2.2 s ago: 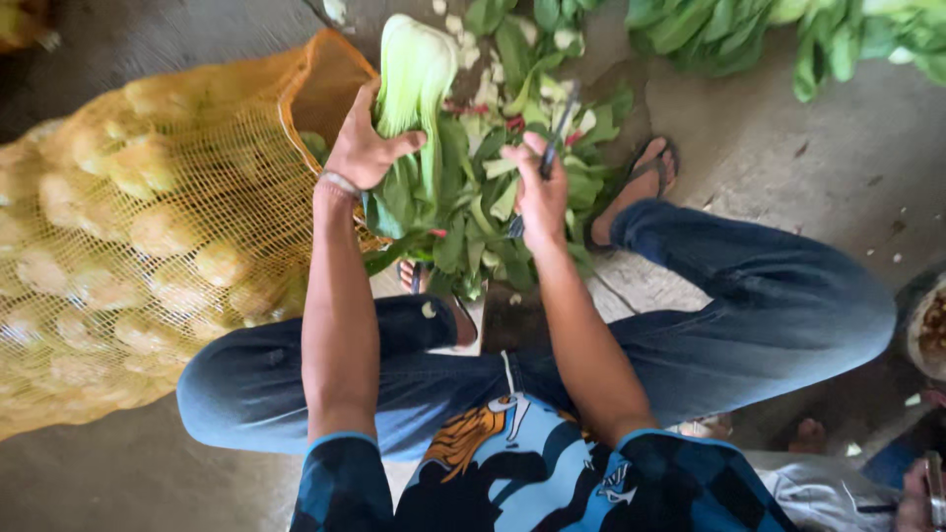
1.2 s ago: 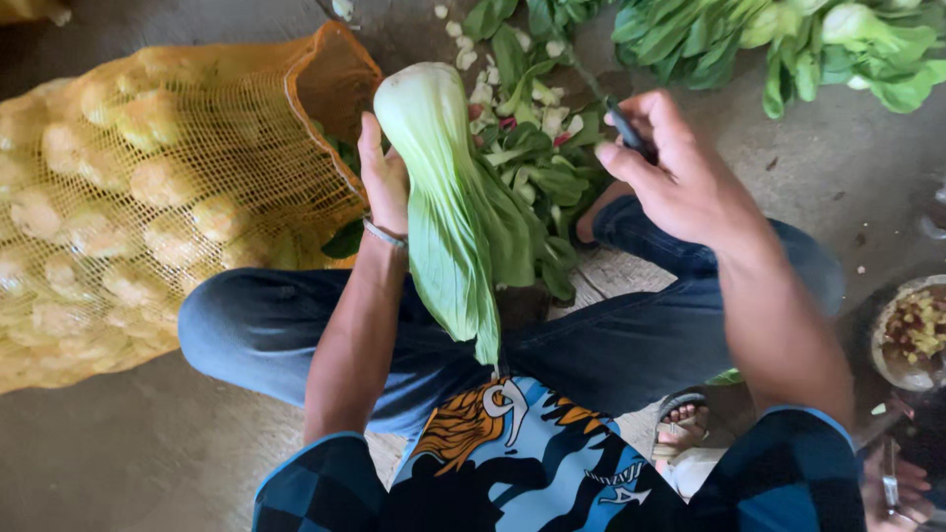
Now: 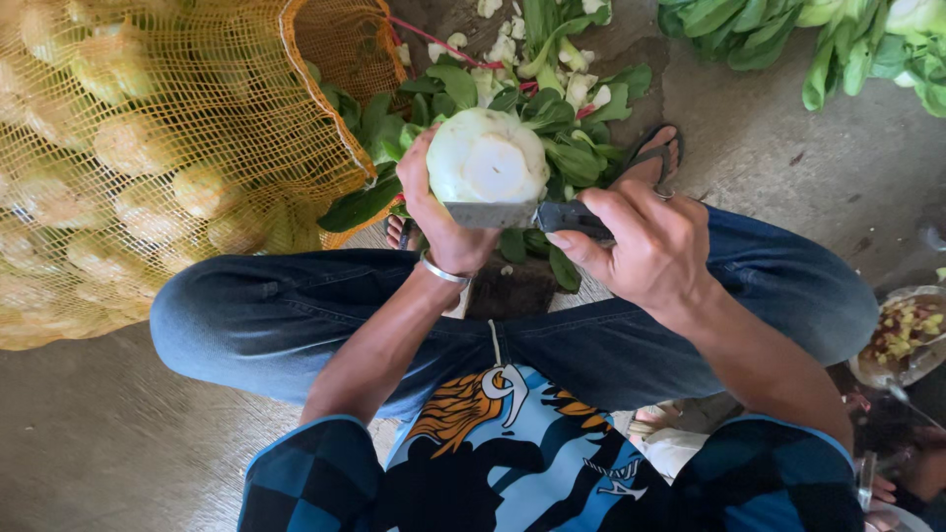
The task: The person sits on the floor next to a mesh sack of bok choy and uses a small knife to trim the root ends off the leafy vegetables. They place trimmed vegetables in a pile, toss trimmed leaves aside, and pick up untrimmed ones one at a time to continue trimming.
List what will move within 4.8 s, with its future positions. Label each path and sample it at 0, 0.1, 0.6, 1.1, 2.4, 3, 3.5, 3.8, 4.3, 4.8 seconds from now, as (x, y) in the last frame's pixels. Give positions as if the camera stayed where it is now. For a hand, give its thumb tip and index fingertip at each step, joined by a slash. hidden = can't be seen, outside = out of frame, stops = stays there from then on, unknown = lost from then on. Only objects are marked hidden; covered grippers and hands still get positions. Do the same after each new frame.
small black-handled knife: (540, 216) (537, 216) (543, 219) (563, 213) (645, 141) (651, 160) (724, 93) (762, 59) (592, 54) (380, 111)
large pale bok choy: (486, 166) (487, 163) (484, 178) (491, 193) (529, 218) (515, 195) (528, 239) outside hidden hidden
left hand: (512, 177)/(441, 133) (511, 175)/(443, 132) (512, 182)/(456, 145) (508, 190)/(468, 153) (543, 272)/(512, 163) (533, 247)/(499, 154) (524, 190)/(528, 187) (551, 189)/(549, 166) (564, 213)/(562, 188) (602, 224)/(589, 185)
right hand: (553, 237)/(589, 200) (547, 237)/(583, 199) (548, 240)/(584, 209) (566, 234)/(609, 202) (660, 160)/(660, 157) (608, 214)/(613, 174) (532, 189)/(514, 190) outside/(746, 7) (557, 36)/(558, 43) (332, 109)/(337, 96)

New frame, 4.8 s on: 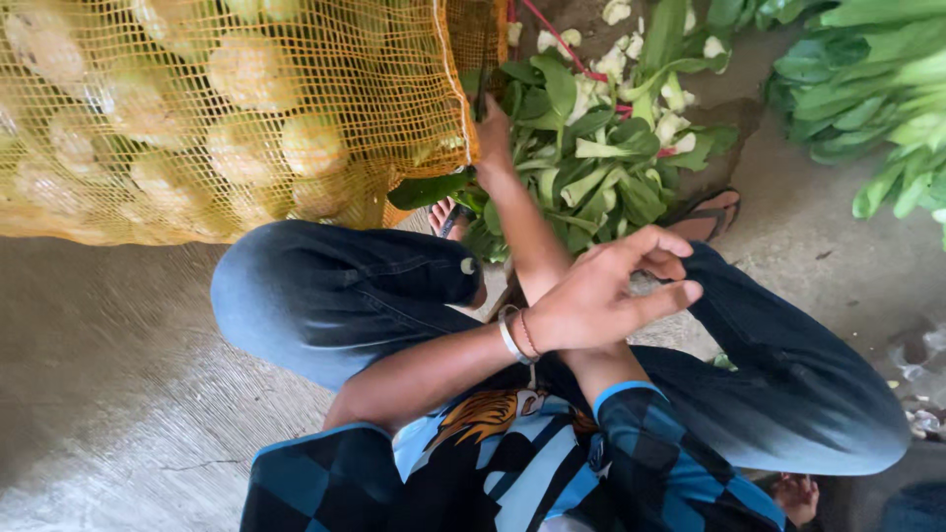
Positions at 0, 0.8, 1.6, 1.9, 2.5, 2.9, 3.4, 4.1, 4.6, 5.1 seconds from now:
small black-handled knife: (482, 92) hidden (591, 71) (644, 66) (699, 287) (737, 249) (657, 274) (638, 260) (634, 266) (643, 280)
small leafy bok choy: hidden hidden (510, 87) (535, 83) (602, 197) (620, 172) (614, 203) (607, 200) (609, 213) (599, 230)
left hand: (691, 298)/(684, 252) (675, 306)/(668, 250) (646, 246)/(637, 215) (510, 144)/(552, 158) (627, 147)/(650, 141) (640, 207)/(624, 110) (634, 248)/(623, 155) (609, 225)/(605, 162) (610, 231)/(604, 175) (603, 247)/(604, 194)
right hand: (435, 73)/(442, 59) (390, 17)/outside (538, 45)/outside (580, 75)/(621, 25) (653, 314)/(690, 262) (726, 280)/(748, 249) (670, 297)/(702, 254) (642, 286)/(684, 253) (636, 293)/(678, 260) (649, 302)/(692, 269)

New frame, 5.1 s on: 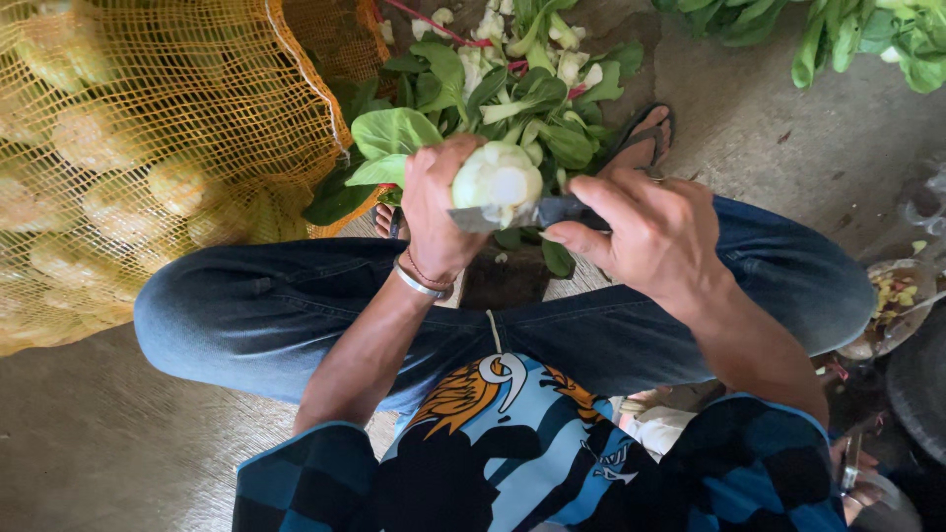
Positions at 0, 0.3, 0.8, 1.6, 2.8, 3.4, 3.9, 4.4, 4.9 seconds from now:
small black-handled knife: (538, 211) (544, 212) (606, 107) (809, 56) hidden hidden (499, 114) (347, 48) (442, 73)
small leafy bok choy: (495, 182) (510, 200) (496, 171) outside hidden hidden hidden hidden hidden
bunch of leafy bok choy: hidden hidden hidden hidden hidden hidden (395, 59) (351, 24) (351, 24)
left hand: (510, 197)/(480, 144) (520, 210)/(501, 162) (530, 201)/(479, 133) (513, 135)/(490, 109) (577, 200)/(554, 158) (565, 199)/(546, 160) (577, 207)/(558, 169) (547, 176)/(512, 129) (449, 135)/(330, 75)
right hand: (549, 230)/(582, 185) (554, 234)/(588, 188) (592, 155)/(570, 141) outside (236, 23)/(225, 26) (312, 35)/(302, 35) (464, 62)/(475, 75) (309, 42)/(295, 42) (438, 80)/(359, 78)

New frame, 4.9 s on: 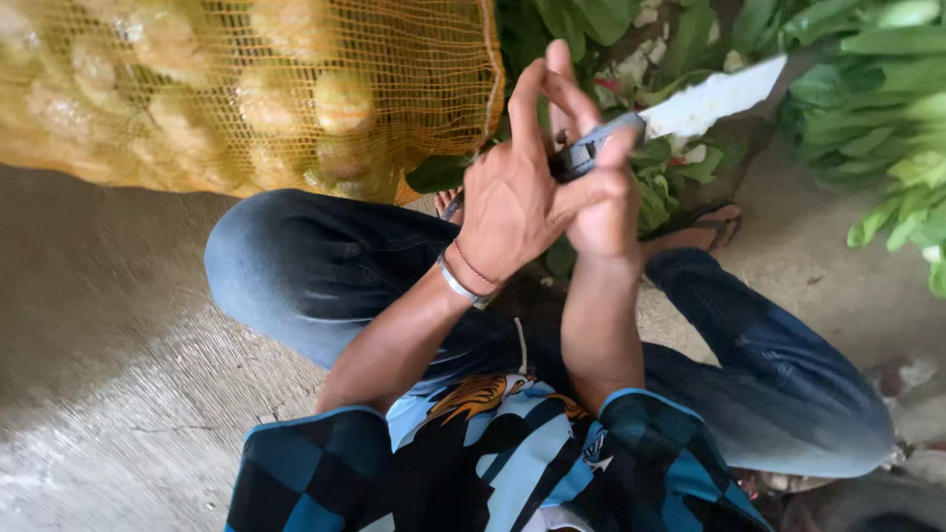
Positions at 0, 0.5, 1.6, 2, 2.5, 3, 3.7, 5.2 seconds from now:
small black-handled knife: (647, 123) (86, 124) (222, 208) (192, 226) (303, 84) (761, 273) (761, 282) (647, 276)
small bok choy with ragged base: hidden hidden hidden hidden hidden hidden (573, 71) (643, 227)
bunch of leafy bok choy: (569, 27) (569, 27) (600, 60) (649, 57) (619, 77) stops
left hand: (623, 182)/(533, 65) (131, 107)/(148, 73) (288, 222)/(230, 147) (282, 245)/(224, 157) (412, 168)/(375, 118) (577, 200)/(605, 159) (581, 76)/(599, 29) (635, 258)/(660, 182)
right hand: (643, 129)/(555, 81) (454, 68)/(466, 33) (628, 80)/(675, 40) (584, 101)/(619, 58) (507, 122)/(517, 85) (735, 263)/(722, 243) (730, 286)/(726, 259) (642, 299)/(681, 293)

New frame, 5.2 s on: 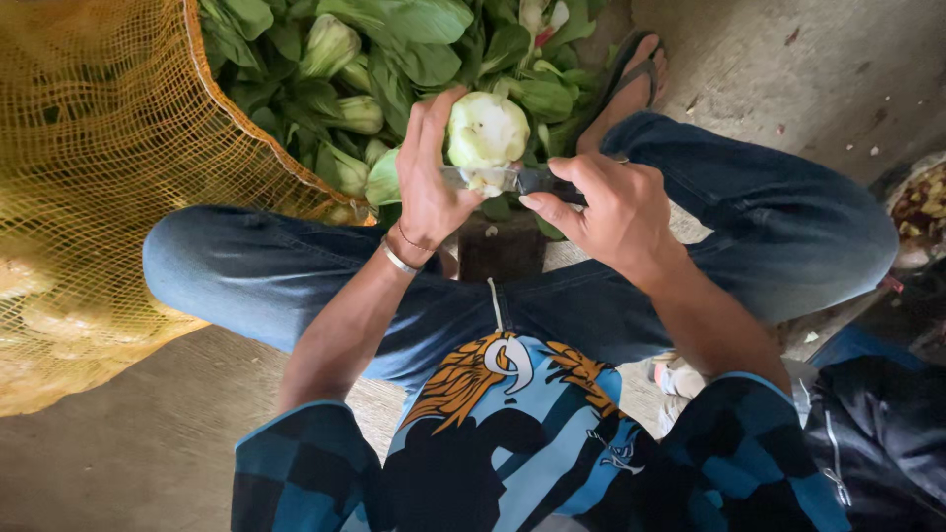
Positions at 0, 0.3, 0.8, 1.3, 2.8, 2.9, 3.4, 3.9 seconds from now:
small black-handled knife: (514, 179) (513, 183) (517, 181) (525, 174) (608, 148) (632, 120) (569, 184) (566, 178)
small bok choy with ragged base: (485, 136) (493, 143) (483, 146) (474, 149) (512, 198) (522, 214) (529, 188) (524, 191)
left hand: (508, 166)/(458, 88) (517, 179)/(462, 99) (517, 179)/(450, 111) (508, 175)/(443, 115) (532, 236)/(527, 156) (533, 247)/(535, 163) (542, 237)/(525, 138) (544, 234)/(515, 168)
right hand: (525, 203)/(559, 171) (523, 206)/(555, 173) (526, 205)/(561, 172) (533, 195)/(566, 168) (596, 165)/(630, 146) (625, 144)/(655, 133) (540, 222)/(544, 162) (532, 233)/(530, 154)

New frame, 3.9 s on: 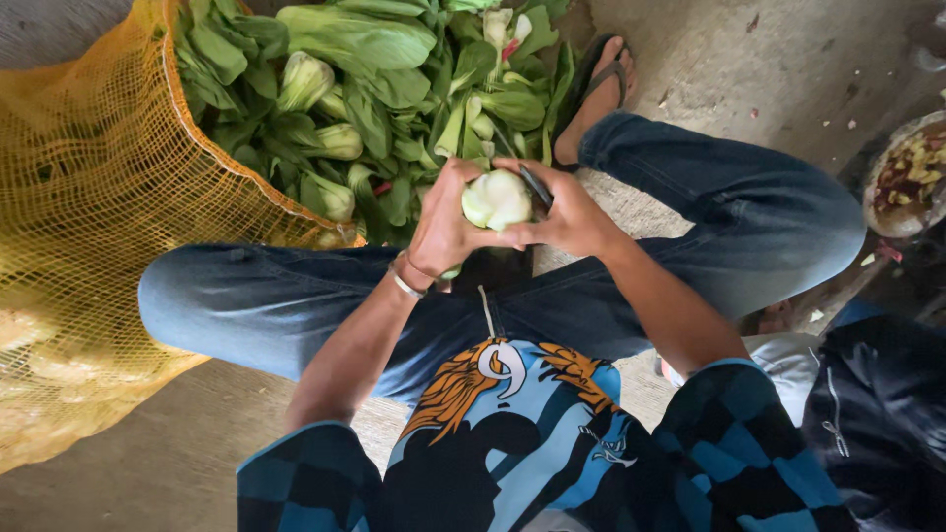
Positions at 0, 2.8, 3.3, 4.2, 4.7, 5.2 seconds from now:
small black-handled knife: (532, 183) outside outside (555, 106) (553, 111) (541, 111)
thick green bok choy: hidden outside (460, 81) (472, 149) (472, 138) (486, 155)
loose bok choy stalk with leaf: hidden hidden hidden hidden (528, 164) (540, 233)
left hand: (520, 239)/(484, 179) (467, 177)/(426, 121) (402, 143)/(360, 145) (479, 196)/(451, 103) (481, 181)/(447, 94) (488, 158)/(448, 99)
right hand: (505, 239)/(497, 164) outside (508, 97)/(534, 12) (492, 191)/(535, 124) (502, 187)/(547, 144) (495, 174)/(524, 117)

